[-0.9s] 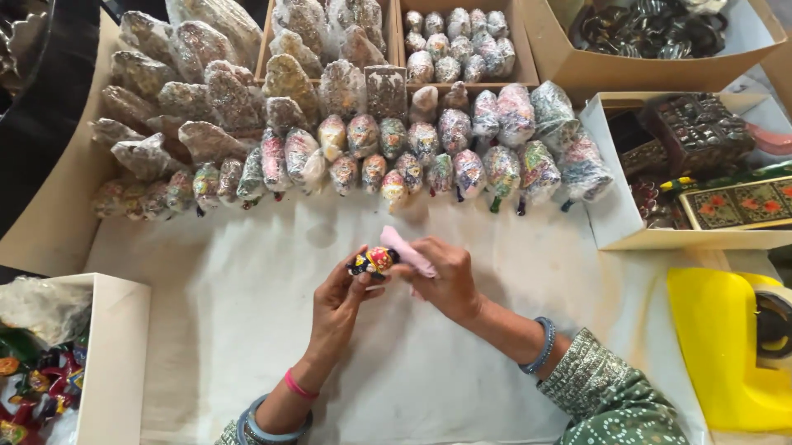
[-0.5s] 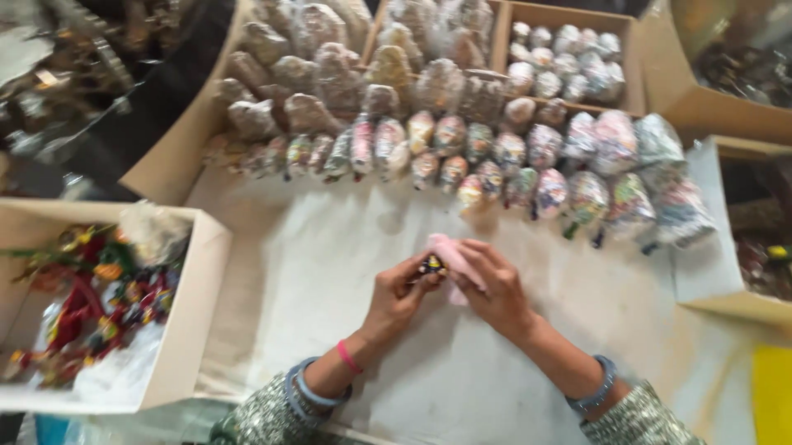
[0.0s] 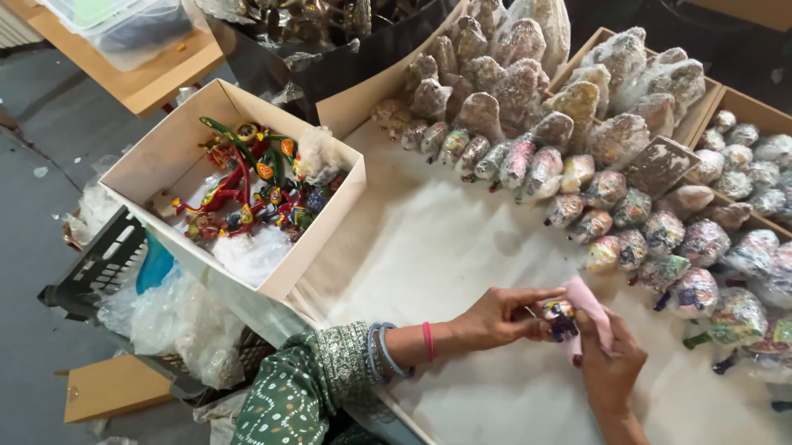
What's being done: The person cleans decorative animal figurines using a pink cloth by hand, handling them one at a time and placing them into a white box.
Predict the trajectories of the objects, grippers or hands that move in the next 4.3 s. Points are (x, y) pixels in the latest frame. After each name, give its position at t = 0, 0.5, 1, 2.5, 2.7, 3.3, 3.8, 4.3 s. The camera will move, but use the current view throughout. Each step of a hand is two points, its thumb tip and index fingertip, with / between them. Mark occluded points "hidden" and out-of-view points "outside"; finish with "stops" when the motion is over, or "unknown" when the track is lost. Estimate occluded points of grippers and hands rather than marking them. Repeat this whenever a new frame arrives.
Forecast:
painted dark blue elephant figurine: (558, 318) (544, 302) (543, 304) (554, 305) (542, 295) (541, 298) (546, 302) (549, 312)
pink cloth: (590, 314) (567, 320) (560, 340) (578, 351) (596, 327) (576, 324) (560, 331) (567, 326)
left hand: (542, 321)/(560, 293) (544, 312)/(552, 284) (541, 319)/(551, 284) (551, 320)/(553, 267) (548, 313)/(548, 260) (548, 314)/(554, 274) (540, 314)/(557, 277) (532, 325)/(572, 283)
right hand: (585, 314)/(590, 306) (576, 330)/(573, 298) (575, 338)/(563, 318) (561, 327)/(575, 337) (588, 326)/(602, 329) (581, 335)/(571, 316) (564, 339)/(553, 318) (575, 333)/(561, 317)

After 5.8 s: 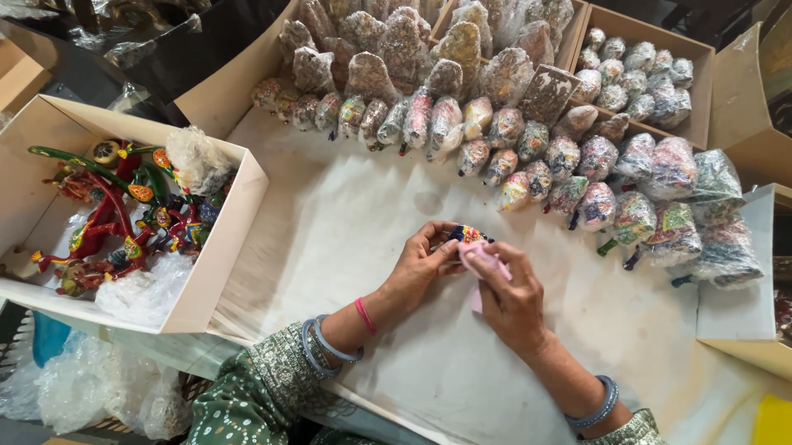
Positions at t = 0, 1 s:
pink cloth: (481, 265) (494, 277)

